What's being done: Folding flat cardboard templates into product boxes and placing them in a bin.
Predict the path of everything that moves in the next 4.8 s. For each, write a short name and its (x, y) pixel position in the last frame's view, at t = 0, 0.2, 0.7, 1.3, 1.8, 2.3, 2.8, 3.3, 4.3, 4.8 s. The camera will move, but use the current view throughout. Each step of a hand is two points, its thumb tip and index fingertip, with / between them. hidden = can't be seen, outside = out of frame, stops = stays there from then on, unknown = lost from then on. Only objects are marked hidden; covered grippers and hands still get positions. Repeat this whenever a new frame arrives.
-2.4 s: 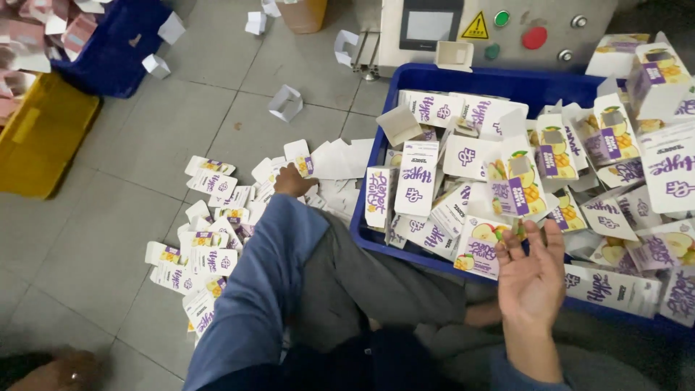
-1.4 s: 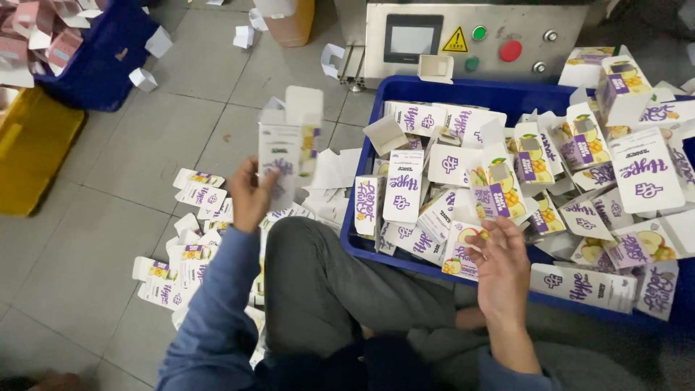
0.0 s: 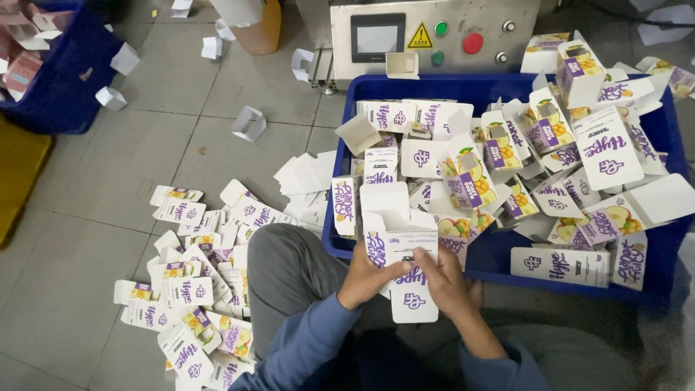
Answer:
white and purple juice carton: (402, 250) (409, 247) (405, 287) (409, 267) (409, 268) (409, 266) (412, 275) (409, 277) (394, 114) (394, 114)
left hand: (409, 271)/(400, 241) (409, 258)/(373, 208) (402, 268)/(400, 241) (417, 296)/(375, 225) (418, 296)/(372, 226) (416, 294)/(370, 224) (414, 303)/(376, 229) (429, 305)/(384, 222) (290, 138)/(271, 116) (253, 253)/(238, 235)
right hand: (418, 253)/(414, 272) (418, 249)/(442, 205) (415, 262)/(437, 243) (430, 247)/(426, 232) (429, 246)/(425, 231) (416, 258)/(415, 235) (422, 269)/(415, 245) (425, 260)/(417, 223) (442, 230)/(449, 209) (423, 230)/(425, 214)

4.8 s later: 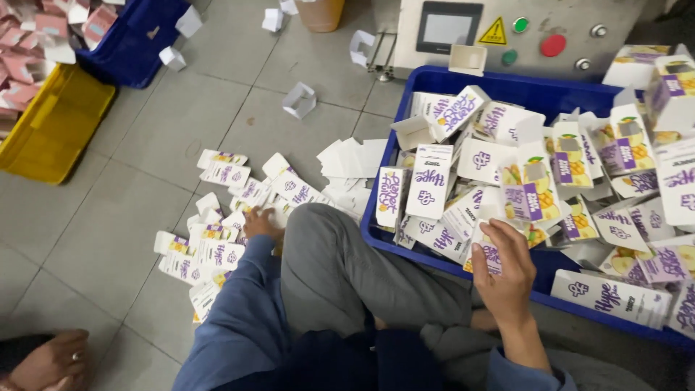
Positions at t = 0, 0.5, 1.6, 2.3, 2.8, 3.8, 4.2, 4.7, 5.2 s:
white and purple juice carton: hidden (252, 211) (456, 236) (442, 267) (426, 252) (486, 242) (461, 265) (449, 284) (453, 284)
left hand: (286, 230)/(274, 210) (287, 224)/(286, 222) (414, 234)/(410, 232) (434, 277)/(458, 251) (414, 241)/(444, 232) (478, 305)/(471, 235) (447, 302)/(467, 252) (456, 276)/(453, 244) (483, 319)/(436, 216)
right hand: (475, 242)/(481, 225) (478, 245)/(483, 225) (429, 269)/(523, 220) (469, 276)/(455, 276) (475, 269)/(500, 228) (476, 266)/(537, 242) (498, 274)/(534, 232) (474, 285)/(476, 265) (482, 276)/(483, 257)

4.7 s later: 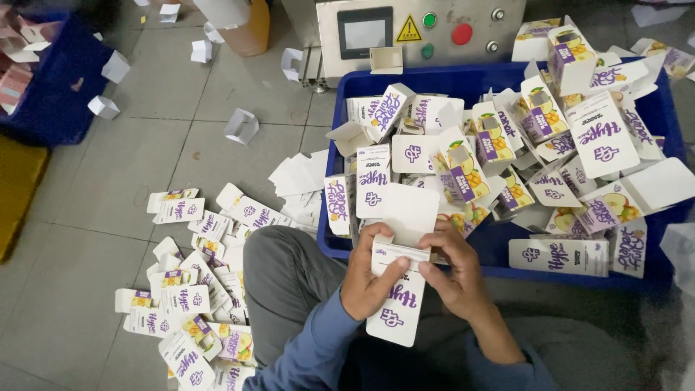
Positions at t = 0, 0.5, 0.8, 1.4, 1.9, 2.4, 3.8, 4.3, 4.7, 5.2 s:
white and purple juice carton: (400, 272) (403, 271) (407, 267) (406, 268) (411, 276) (405, 271) (409, 105) stops
left hand: (400, 262)/(391, 233) (430, 297)/(371, 210) (419, 288)/(377, 214) (417, 291)/(374, 213) (422, 304)/(385, 217) (424, 295)/(381, 213) (351, 104)/(326, 63) (250, 246)/(213, 228) (237, 234)/(224, 223) (212, 222)/(212, 221)
right hand: (420, 267)/(418, 248) (425, 257)/(422, 239) (430, 256)/(430, 246) (427, 253)/(416, 235) (412, 271)/(408, 241) (399, 273)/(392, 247) (456, 227)/(471, 198) (436, 221)/(443, 202) (429, 223)/(432, 203) (432, 226)/(435, 206)

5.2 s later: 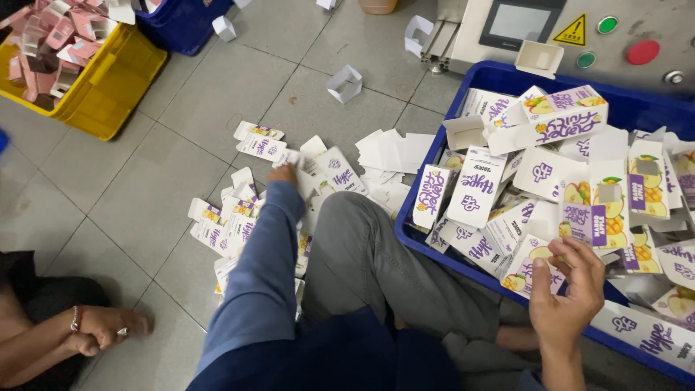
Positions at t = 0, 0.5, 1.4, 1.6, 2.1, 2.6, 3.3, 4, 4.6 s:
white and purple juice carton: (295, 165) (389, 227) (491, 275) (500, 275) (494, 288) (500, 325) (507, 314) (500, 314) (500, 315)
left hand: (291, 172)/(290, 171) (361, 203)/(368, 189) (486, 275)/(472, 273) (487, 273)/(477, 272) (462, 268)/(464, 232) (478, 278)/(478, 266) (506, 343)/(484, 241) stops
right hand: (541, 262)/(555, 243) (462, 292)/(510, 248) (498, 286)/(488, 301) (476, 285)/(513, 246) (480, 293)/(515, 242) (498, 290)/(519, 283) (516, 278)/(515, 262) (489, 292)/(494, 267) (490, 292)/(486, 268)

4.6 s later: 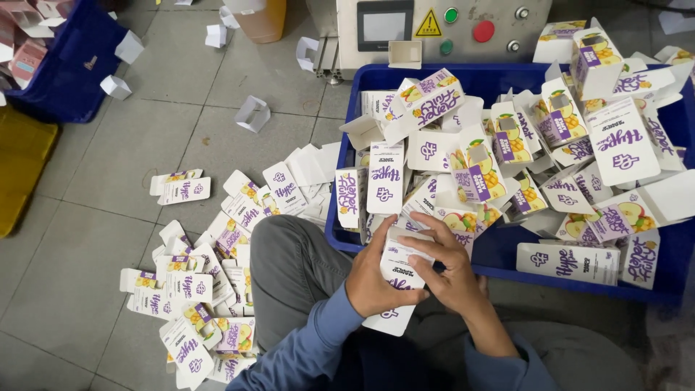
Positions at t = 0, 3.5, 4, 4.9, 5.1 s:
white and purple juice carton: (403, 272) (397, 183) stops
white and purple juice carton: (283, 187) (239, 161) (390, 256) (407, 248) (406, 242)
left hand: (428, 297)/(395, 215) (250, 182)/(246, 180) (349, 241)/(377, 234) (403, 271)/(395, 228) (404, 258)/(359, 193)
right hand: (409, 257)/(398, 237) (436, 309)/(444, 290) (402, 284)/(393, 256) (429, 252)/(438, 202) (429, 235)/(439, 193)

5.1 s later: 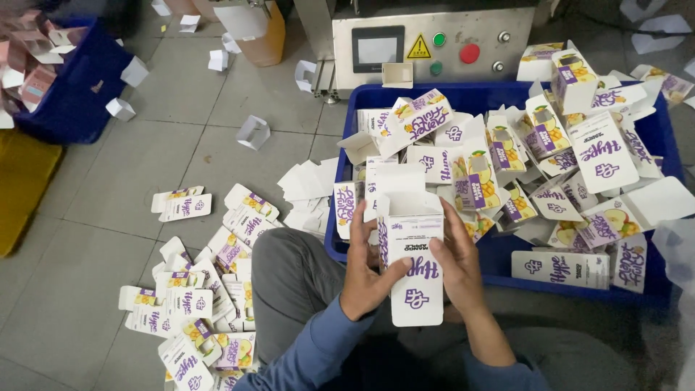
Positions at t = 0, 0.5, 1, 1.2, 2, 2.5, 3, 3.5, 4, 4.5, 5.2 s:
white and purple juice carton: (412, 247) (412, 292) (411, 296) (407, 295) (417, 264) (412, 265) (412, 265) (429, 253) (482, 284) (519, 255) (523, 258)
left hand: (410, 263)/(365, 202) (406, 274)/(403, 247) (403, 280)/(398, 252) (400, 273)/(388, 232) (423, 301)/(401, 227) (420, 298)/(392, 223) (413, 297)/(393, 225) (403, 288)/(400, 252) (440, 310)/(447, 270) (466, 311)/(468, 274) (237, 223)/(227, 210)
right hand: (432, 241)/(440, 201) (433, 256)/(432, 257) (431, 257)/(433, 261) (430, 257)/(441, 233) (441, 244)/(439, 228) (422, 263)/(422, 234) (411, 262)/(415, 233) (471, 243)/(510, 191) (498, 316)/(495, 254) (542, 283)/(536, 245) (528, 270)/(537, 229)

